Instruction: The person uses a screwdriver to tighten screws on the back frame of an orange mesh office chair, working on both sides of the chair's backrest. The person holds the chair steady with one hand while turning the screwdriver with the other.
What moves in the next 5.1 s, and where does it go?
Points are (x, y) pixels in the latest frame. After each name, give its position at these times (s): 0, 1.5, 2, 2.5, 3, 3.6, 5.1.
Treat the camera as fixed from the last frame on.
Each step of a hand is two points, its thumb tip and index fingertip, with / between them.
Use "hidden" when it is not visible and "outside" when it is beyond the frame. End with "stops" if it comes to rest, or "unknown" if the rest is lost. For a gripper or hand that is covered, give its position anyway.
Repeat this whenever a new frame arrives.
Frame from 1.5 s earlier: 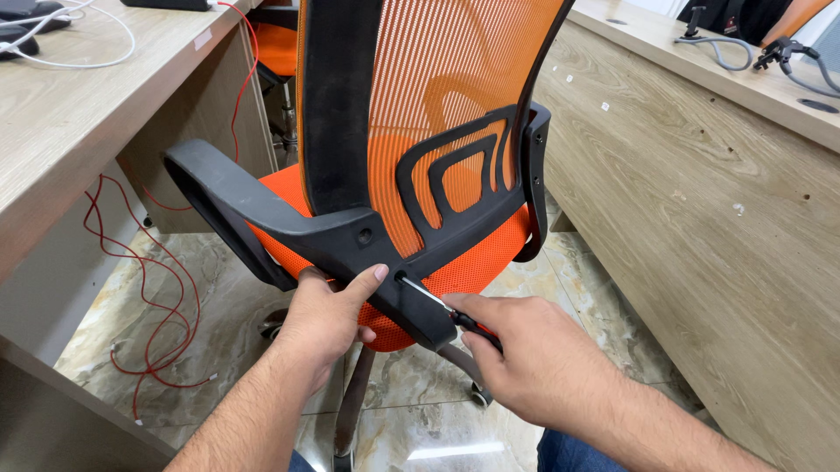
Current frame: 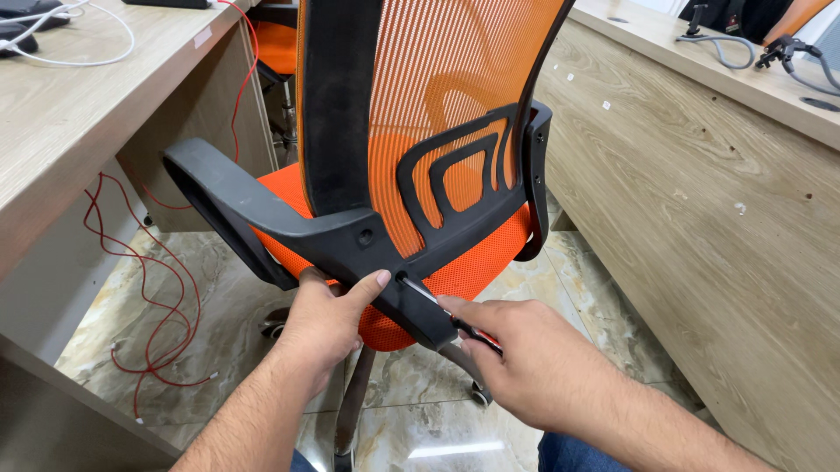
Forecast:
black and red screwdriver: (462, 324) (463, 320) (481, 307) (466, 318) (473, 318) (477, 314) (482, 315)
right hand: (472, 351)/(440, 306) (454, 344)/(432, 312) (495, 281)/(470, 299) (462, 333)/(430, 291) (471, 307)/(446, 306) (484, 281)/(458, 300) (484, 288)/(450, 299)

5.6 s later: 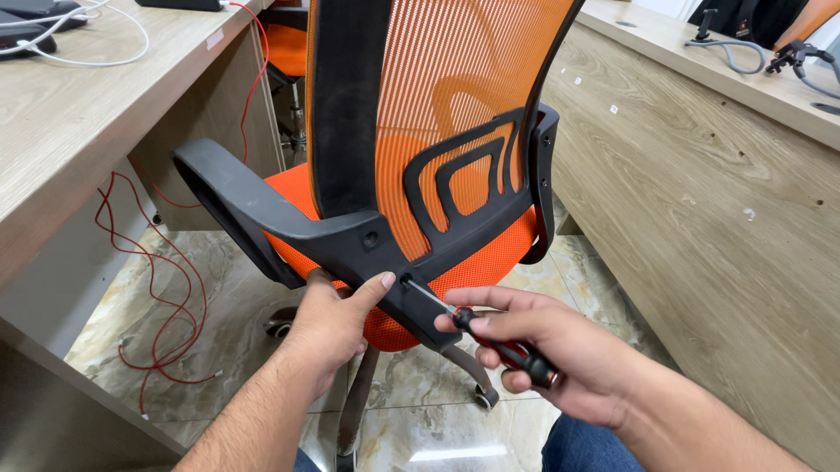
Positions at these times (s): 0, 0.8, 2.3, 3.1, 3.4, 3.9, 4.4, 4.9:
right hand: (481, 327)/(453, 302) (488, 318)/(460, 294) (488, 327)/(464, 301) (509, 294)/(476, 302) (479, 342)/(457, 307) (500, 296)/(466, 308) (468, 340)/(453, 299) (485, 311)/(454, 304)

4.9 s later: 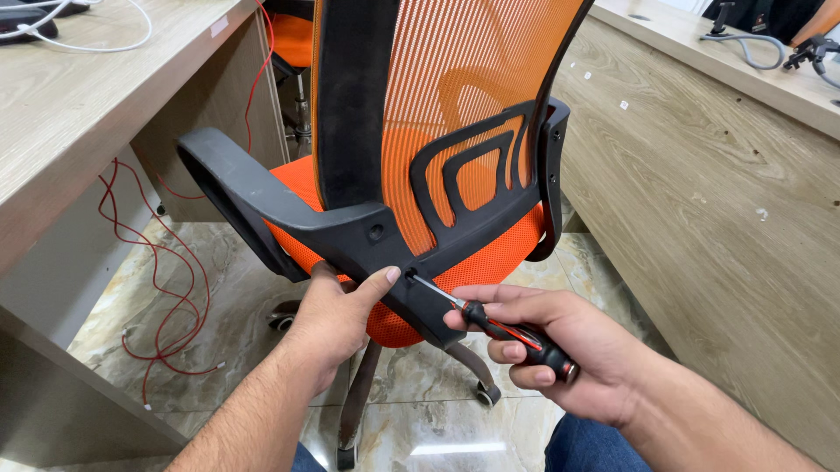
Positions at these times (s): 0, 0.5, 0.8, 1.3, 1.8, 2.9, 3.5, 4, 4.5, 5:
black and red screwdriver: (488, 321) (489, 315) (474, 316) (492, 313) (475, 320) (476, 321) (483, 321) (483, 320) (491, 318) (500, 307)
left hand: (393, 270)/(360, 267) (392, 273)/(358, 271) (394, 273)/(357, 272) (392, 272)/(353, 273) (392, 273)/(353, 271) (391, 274)/(357, 268) (394, 275)/(361, 270) (392, 278)/(356, 270) (361, 303)/(357, 322) (302, 305)/(306, 296)
right hand: (494, 309)/(462, 302) (494, 292)/(460, 301) (480, 329)/(461, 298) (517, 291)/(483, 301) (482, 344)/(468, 311) (479, 344)/(449, 298) (487, 317)/(465, 303) (484, 313)/(464, 304) (490, 309)/(474, 305) (501, 308)/(489, 291)

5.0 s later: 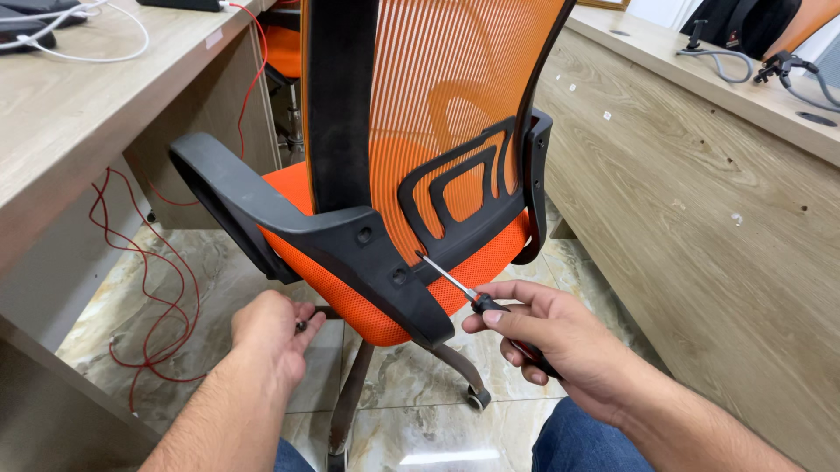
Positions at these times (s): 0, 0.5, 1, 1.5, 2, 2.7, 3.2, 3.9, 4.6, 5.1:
black and red screwdriver: (488, 309) (488, 301) (483, 300) (478, 295) (480, 300) (476, 302) (476, 300) (468, 303) (474, 301) (475, 307)
left hand: (291, 307)/(295, 298) (283, 240)/(297, 233) (256, 229)/(299, 241) (362, 175)/(289, 131) (380, 239)/(313, 236) (366, 237)/(332, 213) (367, 238)/(324, 223) (371, 236)/(329, 217) (384, 247)/(340, 215) (389, 265)/(346, 219)
right hand: (489, 310)/(478, 294) (492, 308)/(476, 298) (490, 304)/(471, 320) (483, 295)/(466, 316) (483, 299)/(468, 323) (481, 302)/(465, 323) (481, 299)/(464, 322) (473, 302)/(459, 324) (479, 291)/(460, 318) (484, 305)/(462, 328)

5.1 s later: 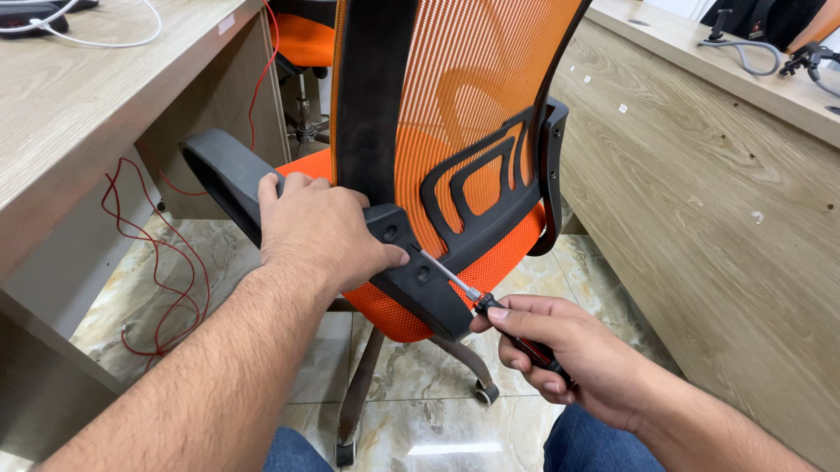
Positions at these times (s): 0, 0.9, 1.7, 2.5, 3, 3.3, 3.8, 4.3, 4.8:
black and red screwdriver: (491, 309) (497, 330) (493, 319) (490, 312) (494, 315) (505, 308) (511, 310) (531, 296) (550, 281)
left hand: (404, 266)/(360, 218) (404, 265)/(362, 213) (403, 266)/(361, 215) (399, 264)/(360, 207) (399, 265)/(361, 208) (399, 258)/(345, 201) (392, 238)/(340, 189) (356, 239)/(309, 186) (352, 237)/(311, 217)
right hand: (500, 308)/(477, 330) (500, 325)/(487, 351) (485, 339)/(482, 303) (490, 324)/(475, 285) (497, 333)/(481, 292) (536, 293)/(498, 307) (531, 312)/(499, 295) (541, 293)/(515, 292) (550, 272)/(537, 289)

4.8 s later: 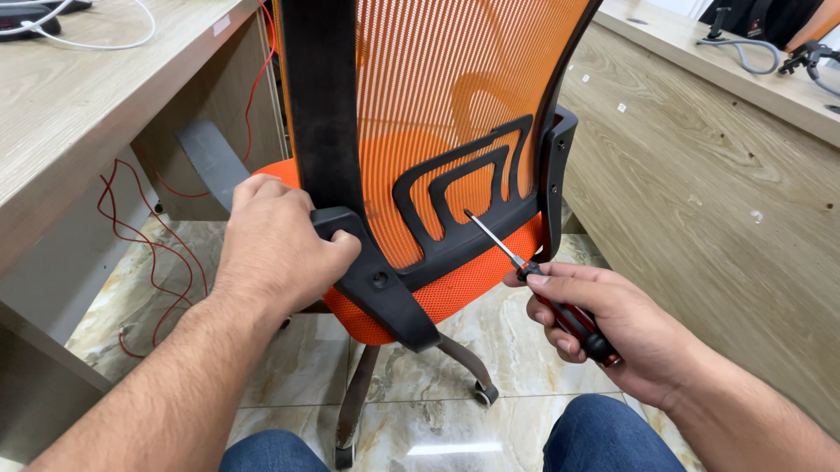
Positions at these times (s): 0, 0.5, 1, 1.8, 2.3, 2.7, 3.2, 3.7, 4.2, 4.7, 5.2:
black and red screwdriver: (538, 282) (553, 283) (582, 255) (608, 280) (583, 288) (572, 284) (584, 284) (590, 300) (611, 253) (579, 247) (564, 240)
orange mesh office chair: (413, 190) (407, 184) (403, 182) (389, 182) (363, 178) (370, 180) (380, 184) stops
left hand: (341, 239)/(301, 219) (302, 230)/(271, 202) (344, 231)/(293, 190) (276, 220)/(228, 184) (225, 224)/(190, 207) (341, 266)/(292, 199) (405, 300)/(403, 244) (410, 290)/(398, 245) (411, 299)/(395, 245) (417, 303)/(398, 249) (415, 303)/(391, 246)
right hand: (538, 273)/(526, 290) (556, 276)/(535, 292) (579, 243)/(555, 253) (603, 270)/(579, 282) (580, 276)/(560, 288) (570, 280)/(550, 286) (583, 271)/(560, 282) (581, 301)/(577, 293) (575, 239)/(577, 262) (534, 245)/(547, 255) (537, 254)/(546, 265)

